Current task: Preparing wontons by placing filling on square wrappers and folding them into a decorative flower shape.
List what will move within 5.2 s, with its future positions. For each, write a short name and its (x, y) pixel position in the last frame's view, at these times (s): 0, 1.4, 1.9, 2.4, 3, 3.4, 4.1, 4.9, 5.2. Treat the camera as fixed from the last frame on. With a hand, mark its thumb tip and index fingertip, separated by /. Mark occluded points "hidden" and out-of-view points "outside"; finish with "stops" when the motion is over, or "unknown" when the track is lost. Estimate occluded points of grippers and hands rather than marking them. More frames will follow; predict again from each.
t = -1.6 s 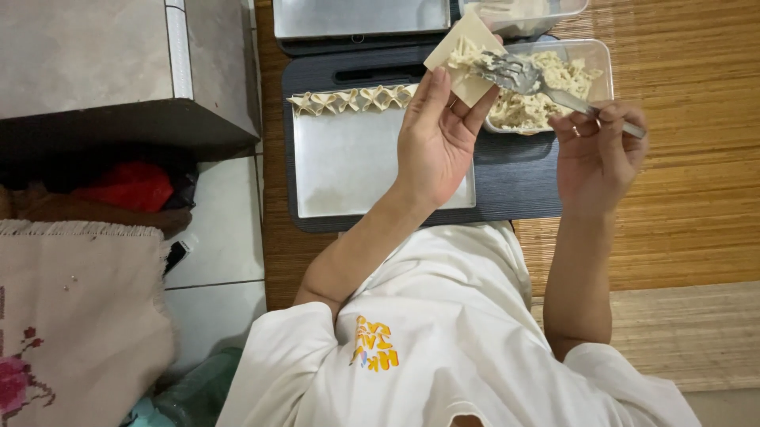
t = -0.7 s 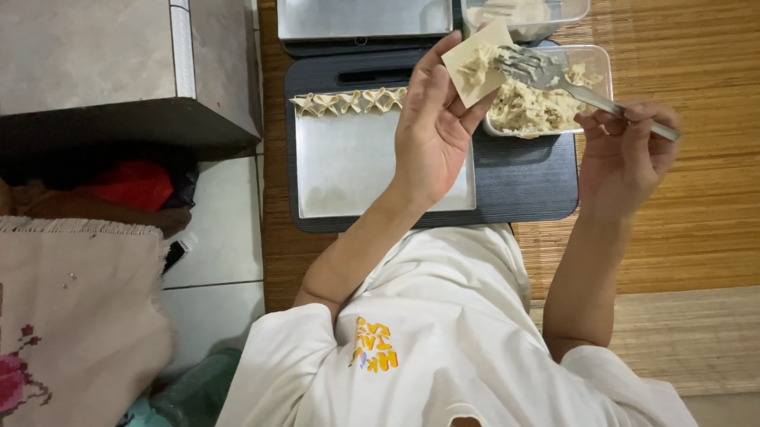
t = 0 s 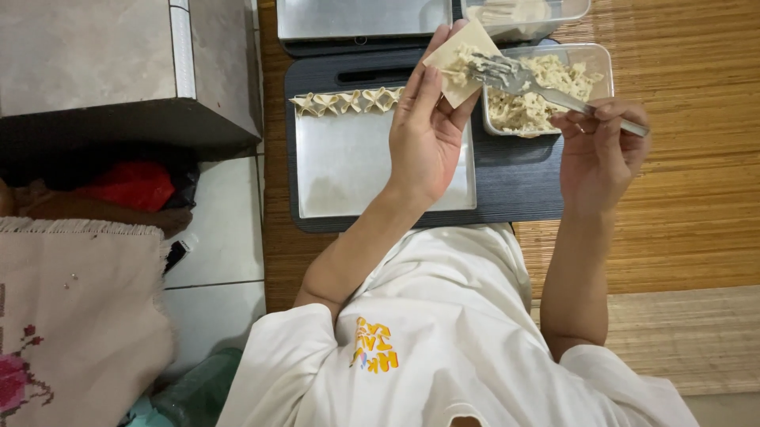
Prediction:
metal fork: (556, 96) (634, 105) (588, 117) (582, 127) stops
wonton wrapper with filling: (464, 63) (460, 120) (456, 115) (444, 147) (436, 151) (435, 157) (440, 150) (445, 139) (441, 141)
left hand: (437, 74)/(442, 35) (436, 116)/(451, 89) (431, 116)/(446, 76) (445, 175)/(440, 111) (443, 177)/(430, 109) (439, 175)/(438, 128) (437, 163)/(426, 129) (444, 149)/(426, 103) (447, 151)/(429, 108)
right hand: (608, 120)/(602, 115) (680, 108)/(656, 111) (602, 145)/(598, 131) (588, 141)/(603, 126) (455, 169)/(467, 155) (449, 168)/(459, 160) (452, 155)/(465, 152) (456, 142)/(476, 139) (454, 142)/(471, 138)

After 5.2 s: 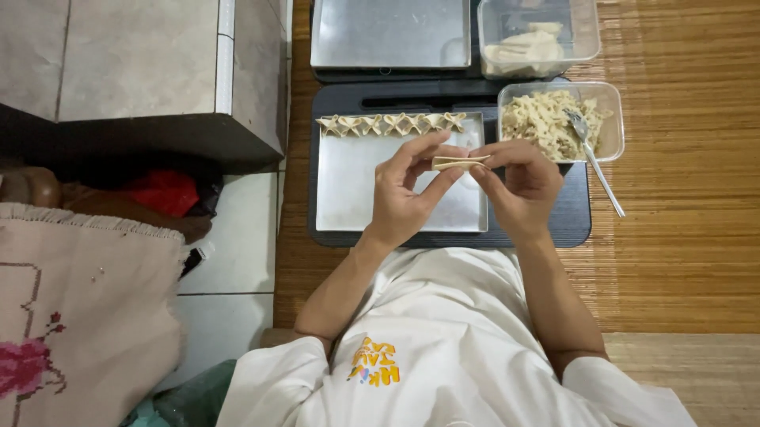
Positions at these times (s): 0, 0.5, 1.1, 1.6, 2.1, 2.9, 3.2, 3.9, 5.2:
left hand: (465, 171)/(451, 131) (463, 168)/(463, 147) (465, 168)/(470, 154) (466, 169)/(471, 154) (459, 171)/(465, 160) (474, 179)/(470, 167) (466, 178)/(464, 164) (468, 176)/(454, 160) (473, 195)/(456, 124)
right hand: (472, 165)/(488, 162) (468, 166)/(481, 163) (472, 163)/(476, 154) (473, 164)/(479, 156) (476, 168)/(481, 155) (461, 161)/(474, 157) (465, 166)/(477, 158) (466, 166)/(469, 164) (490, 155)/(490, 153)

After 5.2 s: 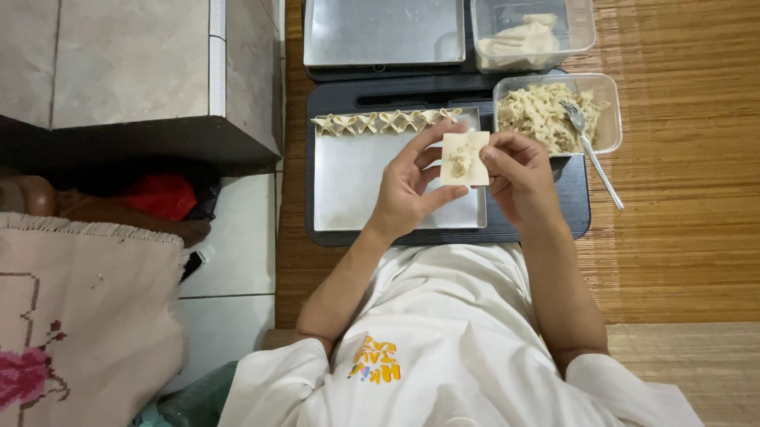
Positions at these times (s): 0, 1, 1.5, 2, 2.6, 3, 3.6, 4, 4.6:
wonton wrapper with filling: (464, 159) (463, 157) (464, 156) (460, 160) (460, 162) (466, 162) (463, 161) (470, 159) (473, 173)
left hand: (470, 192)/(451, 121) (473, 174)/(446, 118) (469, 166)/(446, 115) (464, 170)/(448, 122) (465, 173)/(450, 131) (466, 172)/(451, 131) (465, 172)/(452, 130) (473, 168)/(458, 124) (479, 178)/(463, 136)
right hand: (486, 151)/(486, 148) (471, 162)/(482, 158) (473, 157)/(484, 155) (469, 164)/(482, 161) (468, 167)/(482, 164) (474, 166)/(487, 164) (470, 166)/(484, 161) (503, 163)/(494, 159) (498, 168)/(504, 161)

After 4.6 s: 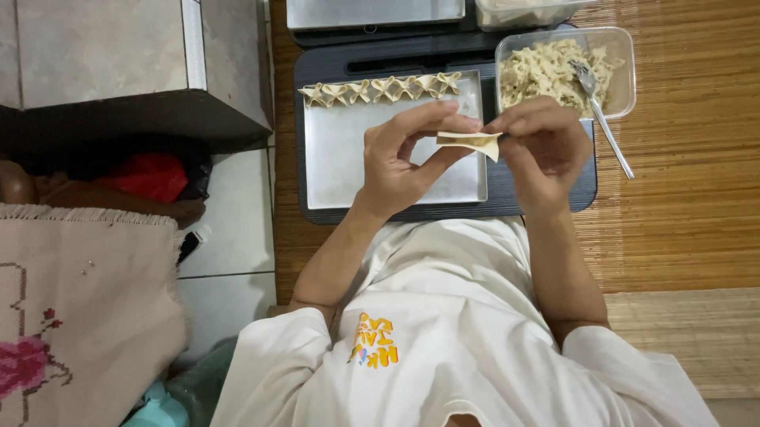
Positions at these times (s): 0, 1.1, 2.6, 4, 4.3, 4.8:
wonton wrapper with filling: (471, 142) (486, 138) (500, 139) (481, 125) (483, 127) (487, 116)
left hand: (478, 147)/(460, 100) (491, 144)/(469, 94) (499, 161)/(474, 91) (478, 132)/(466, 121) stops
right hand: (500, 136)/(506, 127) (491, 159)/(529, 128) (509, 145)/(509, 133) (503, 124)/(521, 138) (498, 131)/(521, 141) (515, 119)/(511, 114)

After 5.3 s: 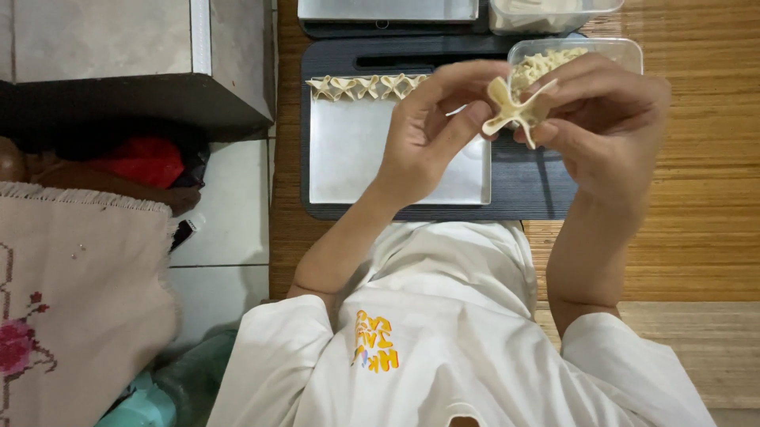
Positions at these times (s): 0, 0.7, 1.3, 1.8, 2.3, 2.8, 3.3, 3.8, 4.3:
wonton wrapper with filling: (515, 110) (500, 110) (509, 126) (511, 157) (516, 157) (507, 151) (503, 135) (509, 139) (505, 134)
left hand: (486, 106)/(502, 73) (477, 108)/(491, 102) (485, 127)/(494, 115) (483, 161)/(486, 142) (496, 164)/(494, 145) (491, 160)/(482, 142) (480, 159)/(485, 140) (490, 151)/(449, 126) (488, 147)/(450, 130)
right hand: (529, 131)/(544, 97) (543, 96)/(556, 58) (516, 141)/(518, 115) (506, 155)/(521, 138) (522, 154)/(526, 137) (521, 154)/(524, 127) (513, 142)/(517, 123) (520, 142)/(521, 124) (519, 131)/(526, 111)

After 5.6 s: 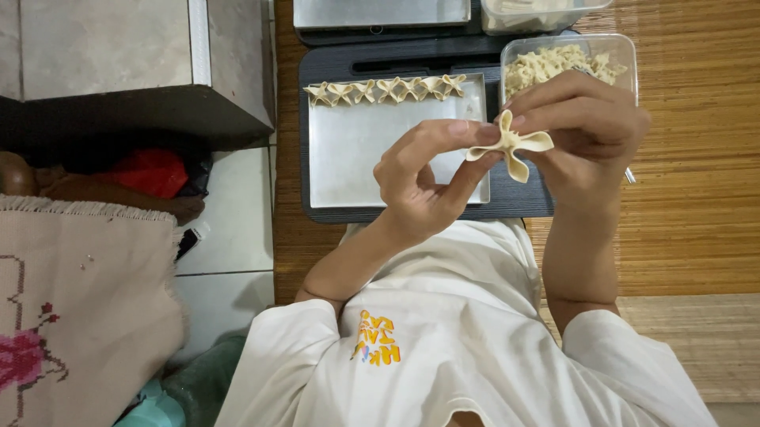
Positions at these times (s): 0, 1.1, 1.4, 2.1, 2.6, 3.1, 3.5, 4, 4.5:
wonton wrapper with filling: (509, 144) (504, 131) (502, 124) (504, 131) (495, 124) (491, 119) (482, 105) (494, 111) (499, 116)
left hand: (497, 151)/(467, 132) (484, 140)/(449, 106) (486, 137)/(447, 107) (481, 136)/(467, 88) (479, 130)/(465, 110) (478, 130)/(457, 113) (468, 120)/(441, 108) (475, 127)/(455, 119) (477, 129)/(459, 121)
right hand: (514, 137)/(513, 128) (508, 129)/(512, 118) (504, 126)/(509, 112) (507, 131)/(506, 112) (494, 132)/(502, 113) (501, 118)/(510, 99) (491, 149)/(529, 107) (498, 109)/(534, 89) (501, 112)/(537, 74)

